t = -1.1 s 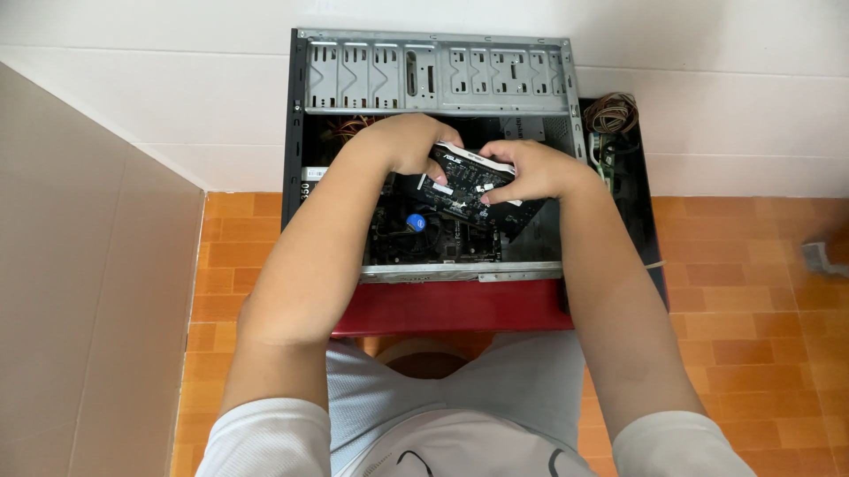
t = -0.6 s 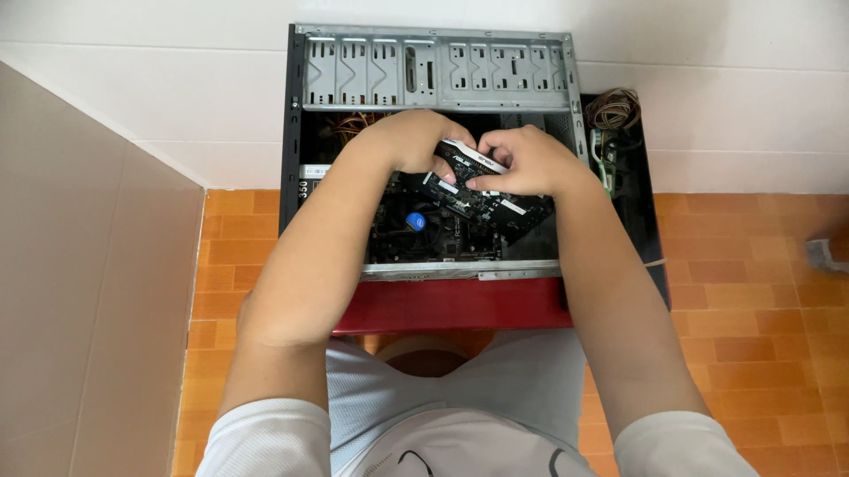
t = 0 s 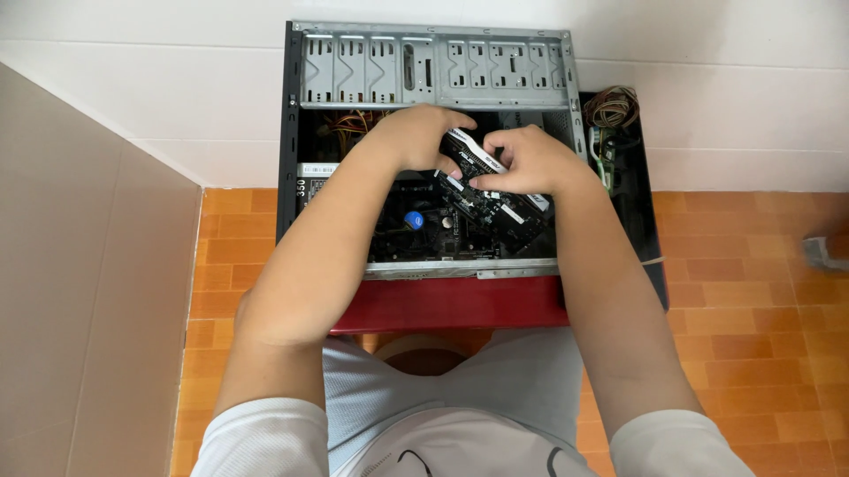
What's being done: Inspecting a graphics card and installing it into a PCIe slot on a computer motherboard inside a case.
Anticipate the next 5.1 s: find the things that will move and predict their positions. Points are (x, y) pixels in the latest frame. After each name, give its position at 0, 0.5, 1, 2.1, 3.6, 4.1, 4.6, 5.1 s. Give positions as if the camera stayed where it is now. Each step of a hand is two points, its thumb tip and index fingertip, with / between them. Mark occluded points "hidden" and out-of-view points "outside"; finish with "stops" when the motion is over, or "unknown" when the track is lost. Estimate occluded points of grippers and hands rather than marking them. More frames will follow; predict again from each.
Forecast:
left hand: (446, 183)/(467, 126) (458, 170)/(467, 116) (466, 167)/(460, 126) (452, 178)/(463, 134) (487, 165)/(462, 128) (489, 165)/(466, 124) (486, 174)/(466, 131) (484, 175)/(462, 132)
right hand: (481, 186)/(495, 173) (487, 179)/(497, 144) (494, 174)/(512, 155) (487, 183)/(504, 155) (468, 195)/(493, 188) (474, 196)/(500, 210) (469, 201)/(500, 217) (468, 200)/(496, 212)

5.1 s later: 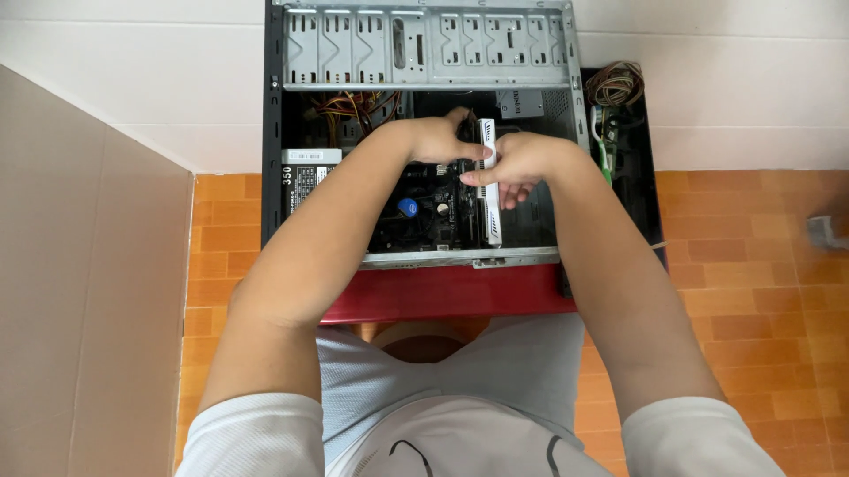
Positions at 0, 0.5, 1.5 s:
left hand: (484, 157)/(462, 112) (487, 155)/(461, 120) (487, 139)/(463, 112)
right hand: (468, 183)/(497, 196) (468, 182)/(498, 193) (460, 179)/(467, 181)

